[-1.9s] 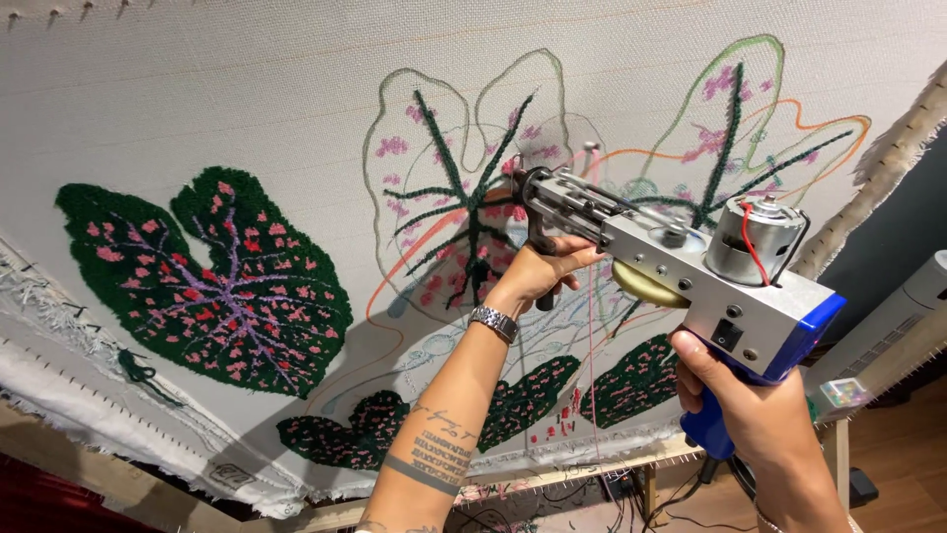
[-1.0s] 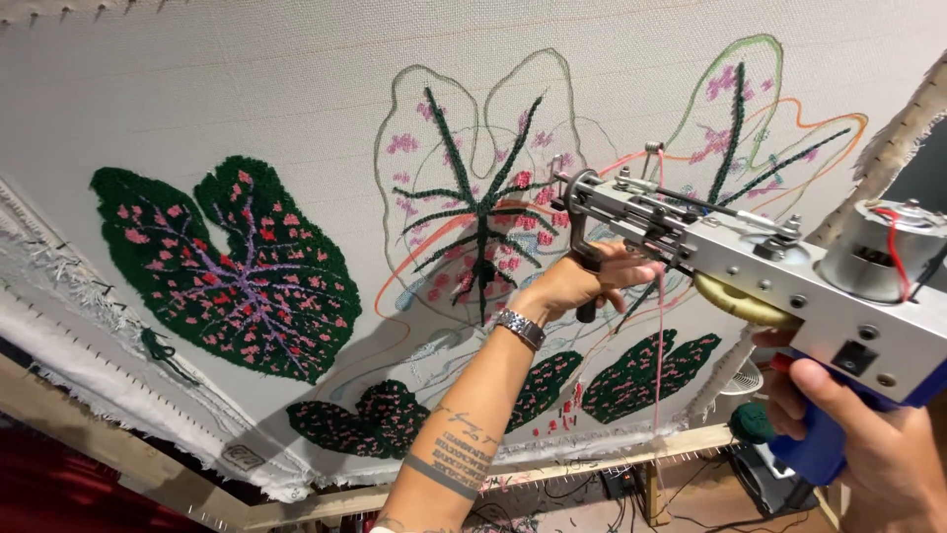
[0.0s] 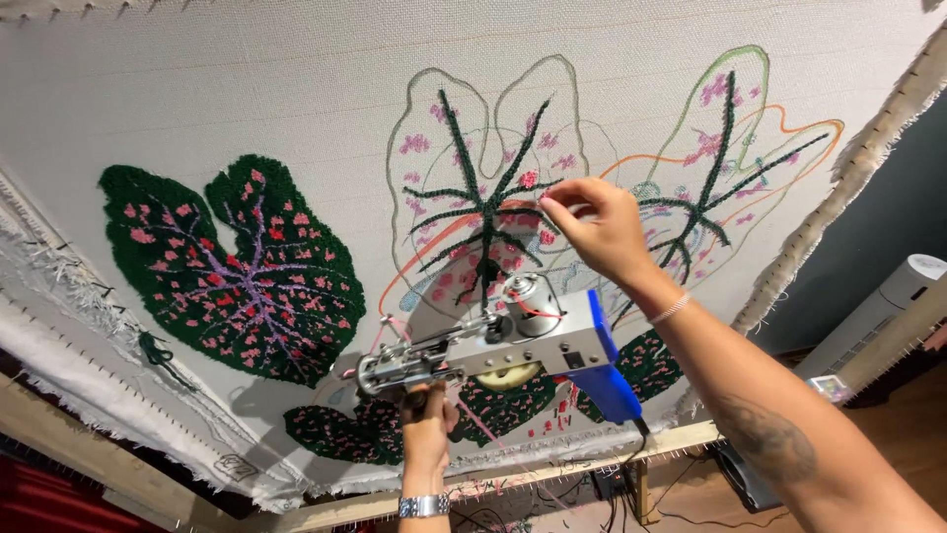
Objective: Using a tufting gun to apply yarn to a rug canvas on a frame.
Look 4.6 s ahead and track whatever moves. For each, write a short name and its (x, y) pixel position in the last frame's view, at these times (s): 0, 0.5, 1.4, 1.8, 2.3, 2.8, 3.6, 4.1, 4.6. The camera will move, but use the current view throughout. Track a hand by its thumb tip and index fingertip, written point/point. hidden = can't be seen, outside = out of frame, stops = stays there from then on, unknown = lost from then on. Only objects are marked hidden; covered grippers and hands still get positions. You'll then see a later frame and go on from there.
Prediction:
silver and blue tufting gun: (500, 348) (485, 357) (484, 372) (484, 374) (488, 374) (487, 381) (488, 398) (486, 412) (488, 414)
pink yarn strand: (476, 422) (482, 452) (485, 465) (482, 465) (482, 467) (481, 476) (486, 483) stops
left hand: (441, 385)/(440, 397) (423, 397)/(422, 407) (423, 408)/(424, 408) (422, 412)/(423, 410) (424, 417)/(423, 416) (422, 423)/(424, 412) (424, 430)/(425, 425) (422, 439)/(416, 437) (423, 440)/(419, 438)
right hand: (547, 206)/(549, 199) (528, 193)/(536, 188) (535, 197)/(545, 195) (529, 191)/(539, 193) (522, 189)/(531, 191) (522, 197)/(533, 198) stops

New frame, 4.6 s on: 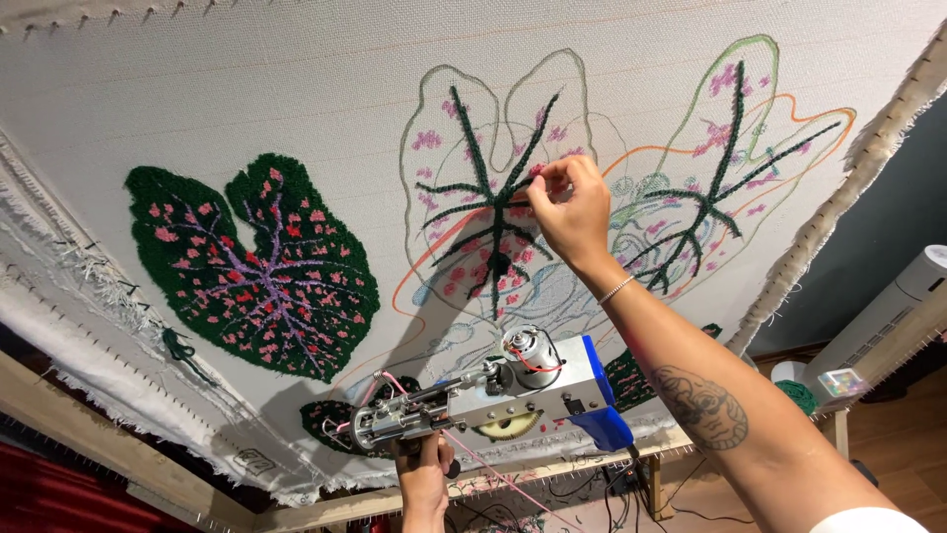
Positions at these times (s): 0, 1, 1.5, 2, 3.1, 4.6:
silver and blue tufting gun: (500, 403) (509, 399) (560, 371) (347, 317) (304, 432) (626, 329)
pink yarn strand: (500, 475) (509, 476) (526, 409) (628, 429) hidden (497, 424)
left hand: (437, 428)/(432, 426) (443, 416)/(445, 418) (479, 375)/(479, 388) (294, 364)/(296, 371) (259, 475)/(260, 482) (520, 334)/(532, 339)
right hand: (538, 181)/(547, 179) (554, 312)/(546, 307) (573, 476)/(569, 472) (836, 499)/(859, 515) unknown

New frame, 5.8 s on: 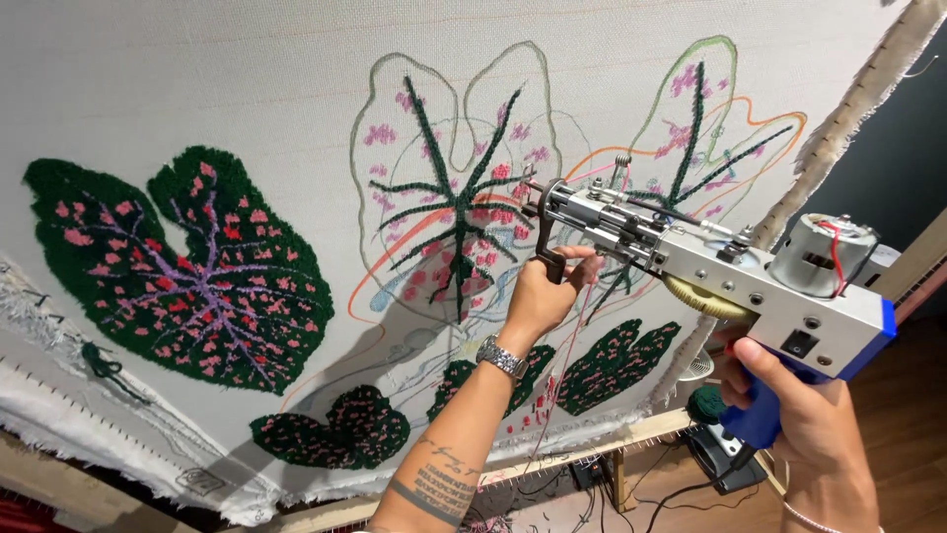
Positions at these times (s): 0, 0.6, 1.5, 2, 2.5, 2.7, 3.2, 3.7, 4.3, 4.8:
silver and blue tufting gun: (718, 275) (718, 246) (679, 243) (680, 225) (697, 237) (732, 247) (723, 249) (705, 238) (671, 234) (682, 228)
pink yarn strand: (570, 341) (571, 316) (550, 305) (562, 289) (577, 296) (573, 306) (578, 319) (569, 316) (561, 296) (574, 285)
left hand: (597, 264)/(595, 259) (601, 237)/(594, 243) (585, 226)/(577, 221) (591, 224)/(583, 216) (587, 233)/(591, 223) (596, 242)/(612, 233) (607, 259)/(607, 263) (595, 252)/(592, 258) (586, 226)/(582, 223) (589, 222)/(588, 218)
right hand: (745, 347)/(739, 335) (737, 313)/(734, 304) (672, 312)/(670, 309) (673, 299)/(682, 306) (699, 308)/(686, 298) (744, 327)/(729, 308) (745, 328)/(729, 311) (717, 314)/(701, 302) (671, 306)/(678, 309) (681, 300)/(689, 301)

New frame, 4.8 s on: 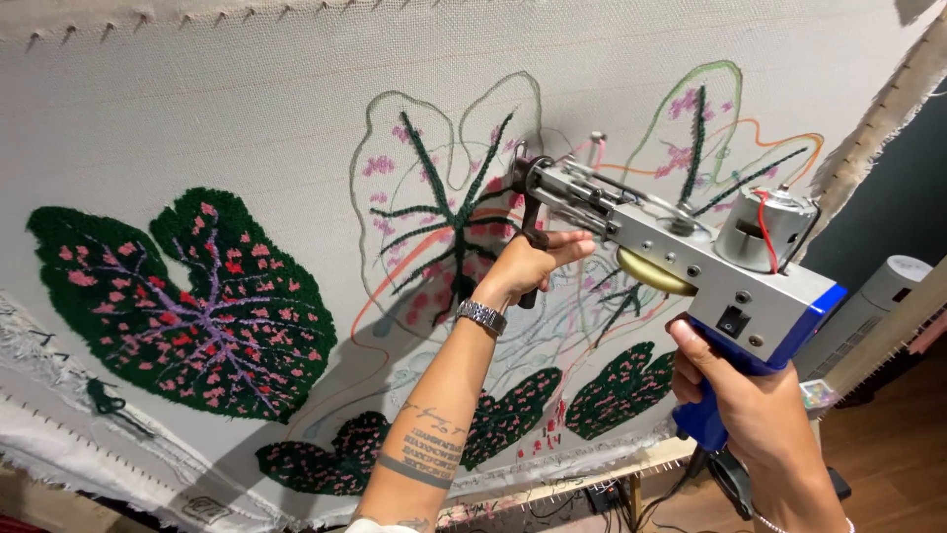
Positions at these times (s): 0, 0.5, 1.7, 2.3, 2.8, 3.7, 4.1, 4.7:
silver and blue tufting gun: (681, 255) (738, 279) (685, 259) (677, 254) (713, 270) (716, 278) (687, 264) (689, 253)
pink yarn strand: (574, 311) (587, 343) (572, 328) (571, 310) (587, 327) (582, 341) (576, 327) (576, 311)
left hand: (587, 248)/(588, 242) (595, 278)/(616, 265) (592, 256)/(591, 264) (587, 244)/(587, 242) (571, 276)/(596, 246) (608, 284)/(608, 287) (595, 257)/(596, 261) (593, 241)/(597, 244)
right hand: (679, 332)/(688, 333) (755, 364)/(735, 341) (688, 337)/(679, 325) (677, 327)/(688, 327) (722, 348)/(716, 330) (732, 352)/(720, 329) (691, 338)/(682, 327) (689, 326)/(694, 320)

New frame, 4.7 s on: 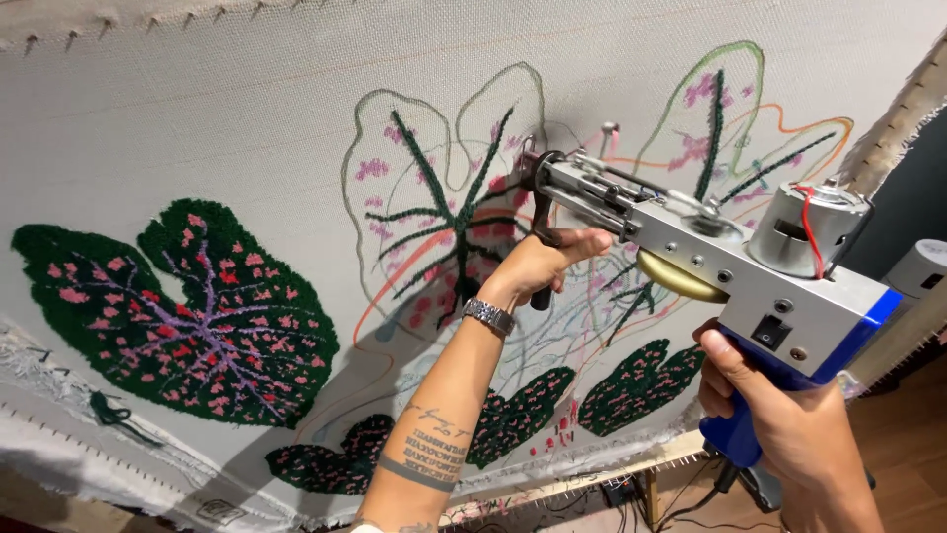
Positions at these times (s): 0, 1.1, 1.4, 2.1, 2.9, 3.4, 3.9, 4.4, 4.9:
silver and blue tufting gun: (707, 258) (746, 289) (730, 281) (703, 259) (756, 284) (777, 300) (744, 280) (699, 263) (706, 255)
pink yarn strand: (583, 318) (600, 362) (595, 350) (590, 313) (605, 342) (608, 362) (599, 350) (579, 326) (572, 319)
left hand: (600, 243)/(605, 244) (624, 293)/(627, 294) (618, 285)/(615, 289) (599, 243)/(603, 246) (590, 289)/(628, 269) (643, 291)/(643, 289) (627, 293)/(613, 298) (607, 255)/(600, 253) (605, 251)/(604, 248)
right hand: (709, 342)/(715, 335) (767, 377)/(749, 351) (747, 368)/(731, 345) (703, 343)/(710, 337) (772, 375)/(749, 346) (805, 394)/(799, 375) (772, 374)/(756, 343) (710, 351)/(704, 345) (716, 343)/(714, 335)

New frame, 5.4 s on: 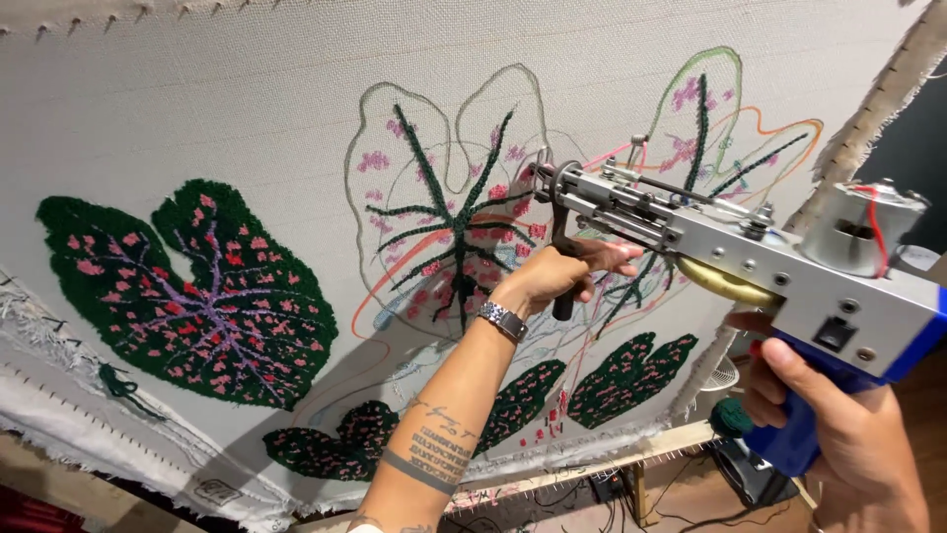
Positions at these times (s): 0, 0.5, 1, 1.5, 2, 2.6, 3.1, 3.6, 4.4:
silver and blue tufting gun: (744, 264) (822, 304) (810, 314) (799, 303) (764, 280) (718, 273) (707, 262) (717, 268) (832, 317)
pink yarn strand: (586, 333) (623, 362) (617, 371) (614, 368) (603, 349) (591, 331) (588, 316) (599, 314) (648, 348)
left hand: (621, 257)/(636, 255) (651, 289)/(677, 287) (644, 293)/(669, 293) (646, 287)/(665, 289) (637, 267)/(649, 274) (613, 252)/(620, 262) (604, 237)/(609, 245) (610, 245)/(620, 246) (608, 256)/(602, 248)
right hand: (773, 350)/(744, 326) (862, 404)/(805, 383) (841, 403)/(798, 393) (835, 399)/(794, 372) (795, 372)/(757, 359) (729, 354)/(712, 341) (713, 341)/(713, 339) (727, 342)/(716, 333) (863, 417)/(819, 379)

